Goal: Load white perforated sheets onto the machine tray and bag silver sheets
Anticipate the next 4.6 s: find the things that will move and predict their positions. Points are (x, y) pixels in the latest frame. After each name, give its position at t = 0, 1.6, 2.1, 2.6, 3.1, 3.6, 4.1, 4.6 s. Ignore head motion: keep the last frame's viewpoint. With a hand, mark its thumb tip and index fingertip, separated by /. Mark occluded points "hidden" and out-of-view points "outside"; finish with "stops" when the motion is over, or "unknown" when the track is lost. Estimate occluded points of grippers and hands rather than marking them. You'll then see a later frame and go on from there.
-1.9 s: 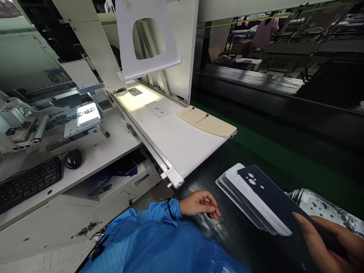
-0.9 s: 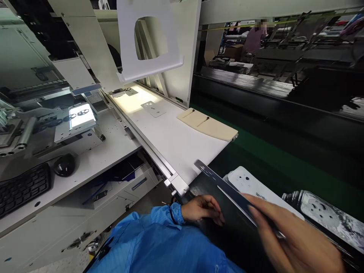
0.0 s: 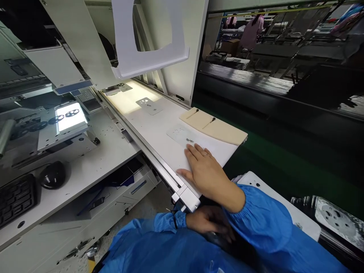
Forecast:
white perforated sheet: (188, 140) (184, 132) stops
stack of silver sheets: (339, 223) (339, 223) (339, 223) (339, 223) (339, 223) (358, 238) outside outside
right hand: (175, 170)/(185, 149) (237, 215)/(226, 197) (283, 240)/(290, 224) (277, 231)/(282, 218) outside (346, 232)/outside (363, 255)/(363, 267) outside

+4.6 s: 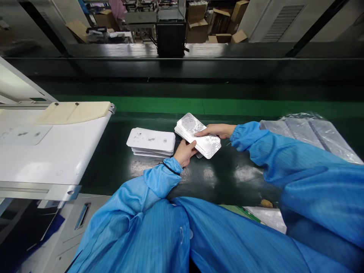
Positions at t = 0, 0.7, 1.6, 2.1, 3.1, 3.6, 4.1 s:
white perforated sheet: (151, 140) (151, 140) (151, 140) (151, 140) (44, 140) (43, 133) (40, 131)
stack of silver sheets: (197, 136) (227, 137) (250, 138) (237, 141) hidden hidden hidden
left hand: (197, 140)/(194, 134) (214, 142)/(206, 135) (251, 146)/(234, 134) (175, 181)/(182, 176) (139, 178)/(144, 172) stops
right hand: (193, 138)/(196, 139) (227, 139)/(225, 139) (238, 139)/(248, 131) (163, 151)/(162, 146) (57, 148)/(49, 141) (47, 168)/(55, 144) (45, 165)/(54, 141)

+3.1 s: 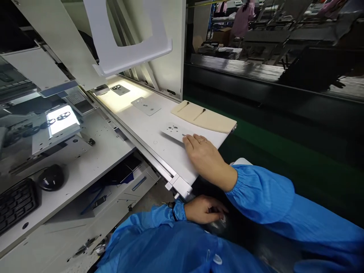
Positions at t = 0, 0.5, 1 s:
white perforated sheet: (181, 135) (178, 127) (177, 124)
right hand: (189, 148)/(183, 138) (171, 157)/(178, 138) (170, 153)/(178, 135)

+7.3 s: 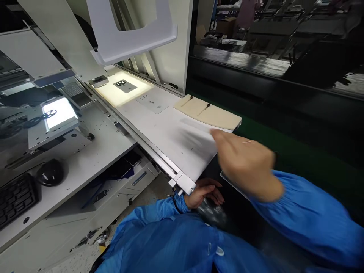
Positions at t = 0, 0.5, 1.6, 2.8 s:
white perforated sheet: (199, 133) (189, 133) (186, 124) (185, 122)
left hand: (214, 186)/(221, 188) (215, 189)/(221, 201) (215, 190)/(222, 196) (216, 192)/(221, 192)
right hand: (221, 146)/(207, 134) (178, 166)/(185, 141) (172, 153)/(183, 130) (175, 150)/(182, 132)

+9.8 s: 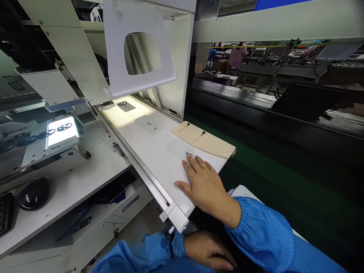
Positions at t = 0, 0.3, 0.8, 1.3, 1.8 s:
left hand: (229, 272)/(236, 269) (229, 271)/(237, 269) (230, 269)/(236, 267) (231, 269)/(234, 262) (234, 263)/(234, 257)

